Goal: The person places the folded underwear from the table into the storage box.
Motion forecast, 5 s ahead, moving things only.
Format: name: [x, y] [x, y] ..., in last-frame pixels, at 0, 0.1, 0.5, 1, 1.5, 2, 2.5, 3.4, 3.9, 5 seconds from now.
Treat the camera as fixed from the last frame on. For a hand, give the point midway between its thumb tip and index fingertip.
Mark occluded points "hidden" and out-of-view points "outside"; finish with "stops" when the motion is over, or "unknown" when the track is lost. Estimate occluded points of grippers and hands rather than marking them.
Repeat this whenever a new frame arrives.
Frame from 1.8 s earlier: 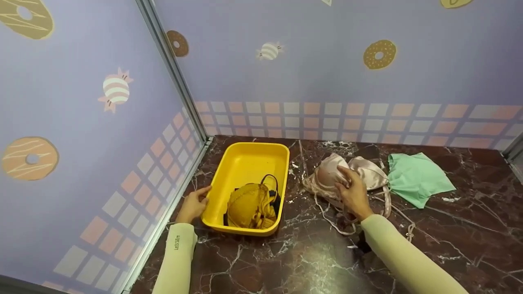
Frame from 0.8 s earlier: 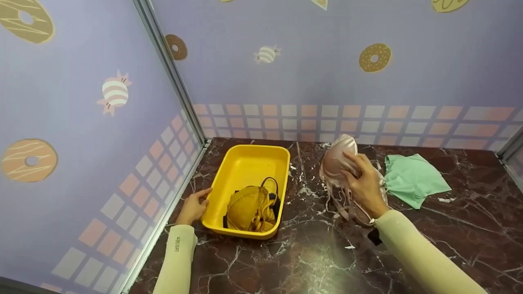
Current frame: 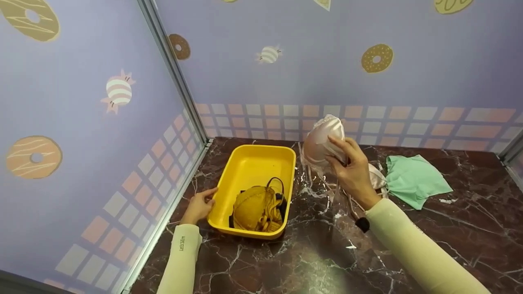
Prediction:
yellow plastic storage box: [254, 189] [255, 190] [260, 191] [268, 190] [268, 191] [267, 192] [269, 191] [276, 191] [284, 190] [288, 190]
pale pink lace-trimmed bra: [324, 144] [321, 142] [310, 134] [292, 130] [281, 127] [267, 137] [285, 173] [306, 173] stops
shiny pink satin bra: [375, 176] [375, 176] [375, 176] [375, 176] [375, 176] [375, 176] [375, 176] [357, 174] [360, 174] [350, 177]
left hand: [213, 191] [214, 191] [219, 191] [228, 190] [229, 190] [228, 190] [229, 190] [235, 190] [244, 189] [247, 188]
right hand: [325, 145] [322, 144] [312, 134] [299, 129] [290, 126] [277, 134] [287, 168] [342, 158] [366, 170] [357, 179]

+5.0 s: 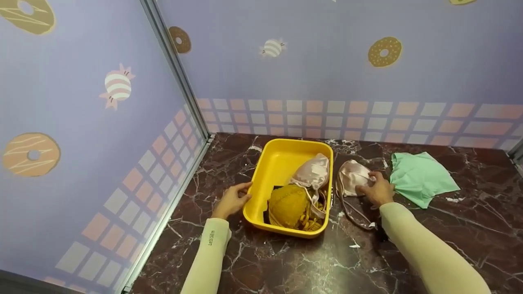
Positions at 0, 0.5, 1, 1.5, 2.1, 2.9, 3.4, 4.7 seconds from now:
shiny pink satin bra: [355, 177] [348, 177] [347, 174] [352, 173] [350, 178] [347, 174] [352, 164] [300, 96]
right hand: [361, 176] [359, 176] [352, 168] [360, 152] [357, 175] [351, 170] [357, 156] [310, 102]

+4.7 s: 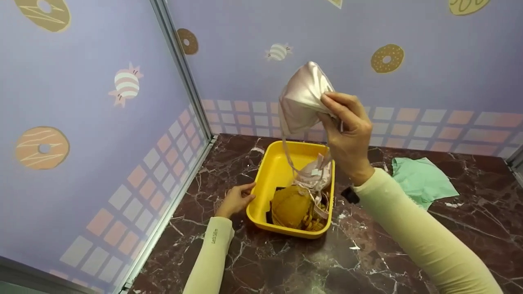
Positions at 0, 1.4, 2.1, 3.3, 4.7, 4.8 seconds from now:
shiny pink satin bra: [306, 98] [276, 203] [280, 201] stops
mint green folded underwear: [423, 181] [423, 181] [423, 181] [422, 180] [411, 208] [410, 208]
right hand: [316, 103] [278, 197] [337, 174] [396, 198] [427, 193] [424, 193]

